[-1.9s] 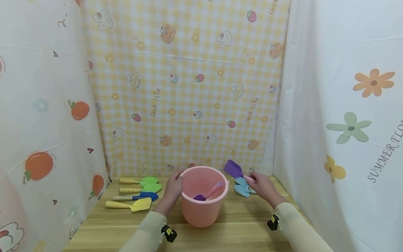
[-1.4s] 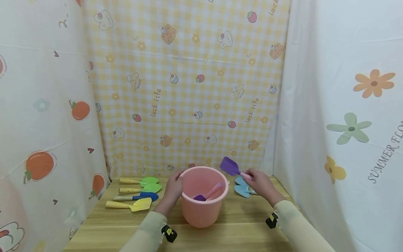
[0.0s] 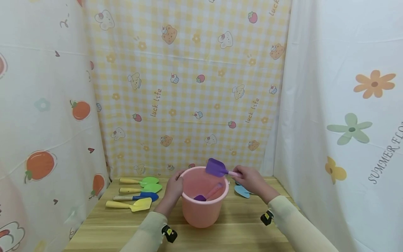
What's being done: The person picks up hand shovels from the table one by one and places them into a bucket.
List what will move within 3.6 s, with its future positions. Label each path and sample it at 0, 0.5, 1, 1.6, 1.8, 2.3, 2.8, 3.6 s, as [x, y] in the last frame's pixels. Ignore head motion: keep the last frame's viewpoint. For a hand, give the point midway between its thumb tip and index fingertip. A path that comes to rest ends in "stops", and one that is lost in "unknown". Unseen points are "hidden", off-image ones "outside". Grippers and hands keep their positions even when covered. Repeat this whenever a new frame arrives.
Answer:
purple shovel with pink handle: [225, 171] [220, 173] [216, 176] [211, 181] [210, 182] [207, 184] [206, 187] [205, 189]
right hand: [230, 178] [226, 179] [222, 181] [216, 184] [215, 185] [211, 186] [209, 188] [209, 190]

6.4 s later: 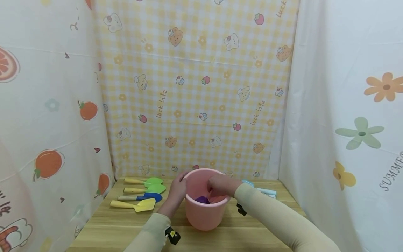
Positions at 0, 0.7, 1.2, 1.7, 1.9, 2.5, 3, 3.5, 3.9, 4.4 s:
right hand: [206, 192] [205, 191] [206, 192] [208, 190] [210, 186] [231, 180] [252, 187] [261, 192] [261, 195] [261, 197]

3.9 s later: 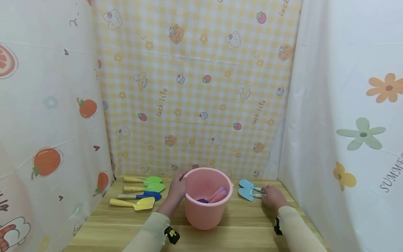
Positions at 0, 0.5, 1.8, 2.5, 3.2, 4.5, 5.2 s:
light blue pointed shovel: [252, 195] [252, 195] [252, 195] [252, 195] [251, 194] [247, 189] [246, 181]
right hand: [261, 195] [260, 197] [261, 200] [260, 199] [259, 201] [253, 196] [252, 189]

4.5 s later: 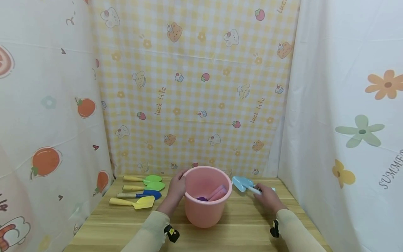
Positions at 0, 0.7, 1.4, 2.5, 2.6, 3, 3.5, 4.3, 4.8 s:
light blue pointed shovel: [247, 187] [246, 180] [244, 175] [229, 170] [228, 171] [223, 174] [217, 179] [214, 181] [211, 184]
right hand: [253, 194] [251, 188] [249, 183] [235, 178] [234, 178] [230, 179] [224, 183] [220, 184] [219, 185]

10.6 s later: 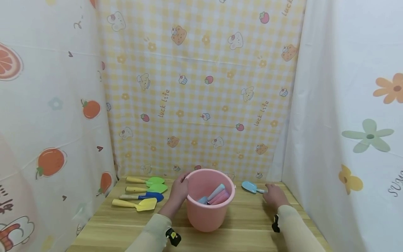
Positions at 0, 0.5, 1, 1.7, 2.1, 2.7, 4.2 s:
light blue square shovel: [256, 190] [256, 189] [256, 190] [257, 190] [258, 191] [258, 192] [244, 180]
right hand: [265, 191] [266, 195] [266, 197] [263, 200] [262, 201] [259, 199] [249, 186]

